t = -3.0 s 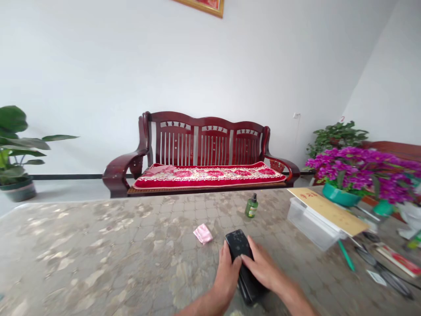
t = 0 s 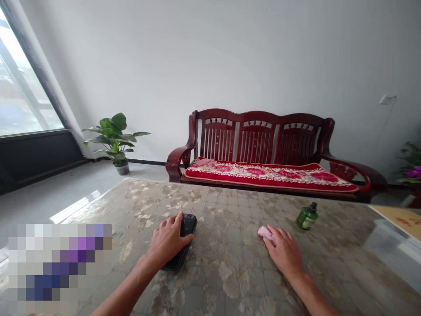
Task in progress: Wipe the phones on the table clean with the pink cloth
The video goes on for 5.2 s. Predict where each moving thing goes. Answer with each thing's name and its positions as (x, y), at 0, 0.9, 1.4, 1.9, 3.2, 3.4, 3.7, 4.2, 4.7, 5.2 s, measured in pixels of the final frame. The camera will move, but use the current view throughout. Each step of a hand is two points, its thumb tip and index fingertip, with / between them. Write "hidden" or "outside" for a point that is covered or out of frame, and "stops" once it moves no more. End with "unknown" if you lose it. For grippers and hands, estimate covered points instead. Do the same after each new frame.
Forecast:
black smartphone: (180, 239) (182, 237) (183, 237) (207, 244) (231, 246) stops
pink cloth: (265, 233) (267, 235) (267, 234) (266, 234) (273, 229) (276, 233) (275, 236) (276, 239) (273, 242) (270, 233)
left hand: (189, 234)/(182, 212) (187, 229)/(180, 209) (186, 229)/(179, 206) (212, 240)/(211, 214) (285, 236)/(280, 235) (278, 232)/(271, 232) (273, 234)/(266, 229) (266, 228)/(257, 219) (265, 241)/(258, 218) (260, 227)/(259, 224)
right hand: (268, 237)/(267, 227) (270, 241)/(265, 230) (270, 241)/(265, 229) (271, 239)/(264, 235) (286, 227)/(278, 228) (287, 227)/(280, 229) (280, 231)/(273, 229) (283, 227)/(274, 227) (281, 231)/(277, 221) (281, 235)/(272, 229)

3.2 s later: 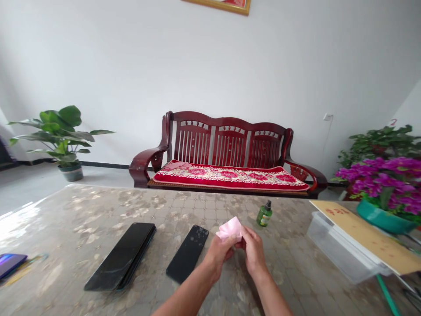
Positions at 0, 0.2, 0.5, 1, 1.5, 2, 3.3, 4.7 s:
pink cloth: (230, 230) (232, 233) (232, 236) (232, 240) (230, 242) (228, 234) (223, 235) hidden
small green spray bottle: (264, 214) (264, 214) (264, 214) (264, 214) (264, 214) (264, 214) (263, 214) (260, 238)
left hand: (239, 235)/(237, 235) (233, 232)/(230, 232) (230, 234)/(226, 230) (225, 229)/(219, 221) (224, 243)/(220, 221) (220, 229)/(219, 226) (220, 227)/(224, 223) unknown
right hand: (242, 227)/(236, 228) (243, 226)/(238, 229) (236, 231)/(232, 230) (238, 227)/(232, 227) (237, 231)/(237, 221) (238, 235)/(232, 230) (258, 219)/(263, 213) (264, 225)/(264, 221)

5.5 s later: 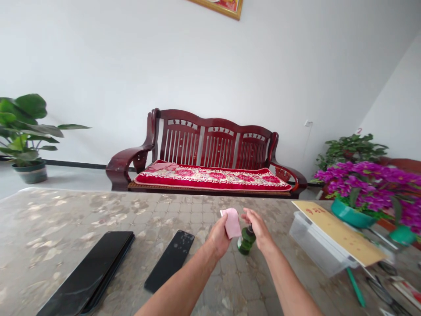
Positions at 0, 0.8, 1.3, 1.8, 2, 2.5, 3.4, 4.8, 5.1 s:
pink cloth: (232, 223) (232, 224) (218, 241) (191, 257) (187, 257) (186, 257) (179, 274) (181, 254) (180, 239)
left hand: (227, 211)/(234, 213) (228, 210)/(239, 213) (210, 223)/(222, 223) (185, 246)/(194, 240) (182, 263)/(180, 236) (179, 263)/(181, 257) (176, 272)/(175, 275) (170, 295)/(177, 287) (168, 298)/(177, 286)
right hand: (248, 209)/(244, 210) (246, 212)/(241, 213) (234, 232)/(234, 223) (197, 249)/(194, 260) (193, 248)/(189, 255) (188, 258)/(189, 243) (182, 263)/(177, 267) (185, 265)/(172, 254) (184, 249)/(172, 239)

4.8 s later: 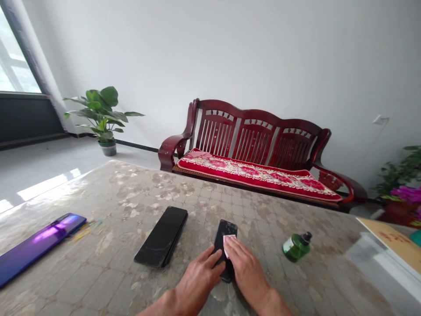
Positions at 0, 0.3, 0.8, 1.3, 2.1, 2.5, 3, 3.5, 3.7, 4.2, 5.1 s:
black smartphone: (224, 249) (223, 249) (224, 249) (225, 250) (227, 250) (227, 250) (226, 241) (225, 243) (225, 243) (228, 245) (230, 246)
pink cloth: (229, 241) (226, 226) (225, 222) (231, 225) (232, 240) (232, 228) (227, 225) (226, 221) (224, 227) (232, 220) (231, 255)
left hand: (221, 274)/(227, 270) (219, 276)/(226, 269) (222, 276)/(228, 269) (224, 279)/(229, 270) (222, 278)/(229, 270) (220, 275)/(228, 269) (219, 270)/(225, 269) (221, 276)/(225, 274) (223, 276)/(227, 274) (221, 275)/(226, 276) (227, 236)/(247, 238)
right hand: (233, 252)/(221, 238) (230, 237)/(219, 225) (229, 233)/(216, 219) (237, 238)/(222, 221) (238, 252)/(225, 237) (235, 238)/(224, 226) (232, 235)/(220, 222) (221, 232)/(218, 222) (224, 238)/(217, 227) (224, 231)/(223, 222) (240, 272)/(225, 254)

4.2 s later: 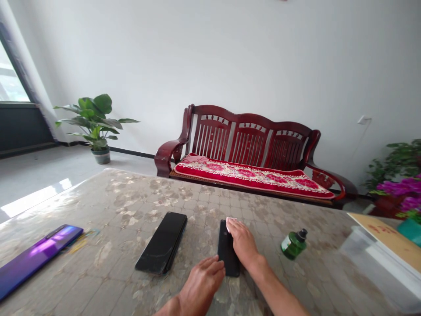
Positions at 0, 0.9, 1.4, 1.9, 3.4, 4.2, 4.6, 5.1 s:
black smartphone: (228, 247) (228, 247) (228, 245) (234, 263) stops
pink cloth: (230, 222) (231, 257) (240, 246) (238, 240) (230, 249) (236, 233) (237, 249) (236, 254)
left hand: (222, 278)/(227, 278) (226, 238)/(246, 238) (214, 253)/(222, 235) (231, 299)/(231, 261) (232, 297)/(234, 281) (233, 299)/(230, 297) (232, 295)/(234, 289) (229, 293)/(233, 284)
right hand: (224, 234)/(222, 224) (241, 273)/(225, 256) (247, 258)/(234, 246) (244, 249)/(232, 235) (237, 261)/(222, 245) (243, 247)/(228, 230) (248, 264)/(231, 245) (246, 269)/(229, 251)

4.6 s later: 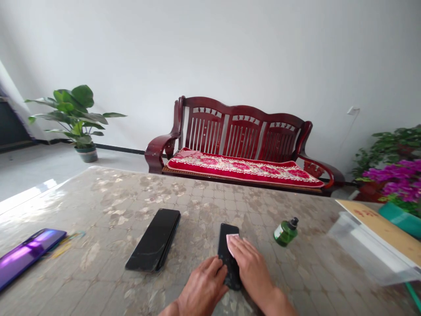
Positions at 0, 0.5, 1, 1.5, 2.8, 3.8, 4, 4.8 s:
black smartphone: (228, 255) (227, 253) (228, 251) (228, 252) (222, 249) (218, 245) stops
pink cloth: (232, 241) (230, 246) (227, 250) (229, 246) (229, 246) (219, 239) (237, 228) (221, 236)
left hand: (226, 286)/(228, 279) (224, 283)/(228, 275) (225, 284)/(228, 269) (224, 282)/(228, 272) (227, 259)/(226, 251) (207, 255)/(209, 256) (206, 257)/(209, 255) (209, 254)/(210, 255)
right hand: (242, 255)/(225, 238) (240, 260)/(223, 244) (236, 265)/(219, 250) (238, 259)/(222, 244) (233, 257)/(225, 241) (227, 257)/(215, 242) (240, 243)/(228, 230) (228, 253)/(217, 238)

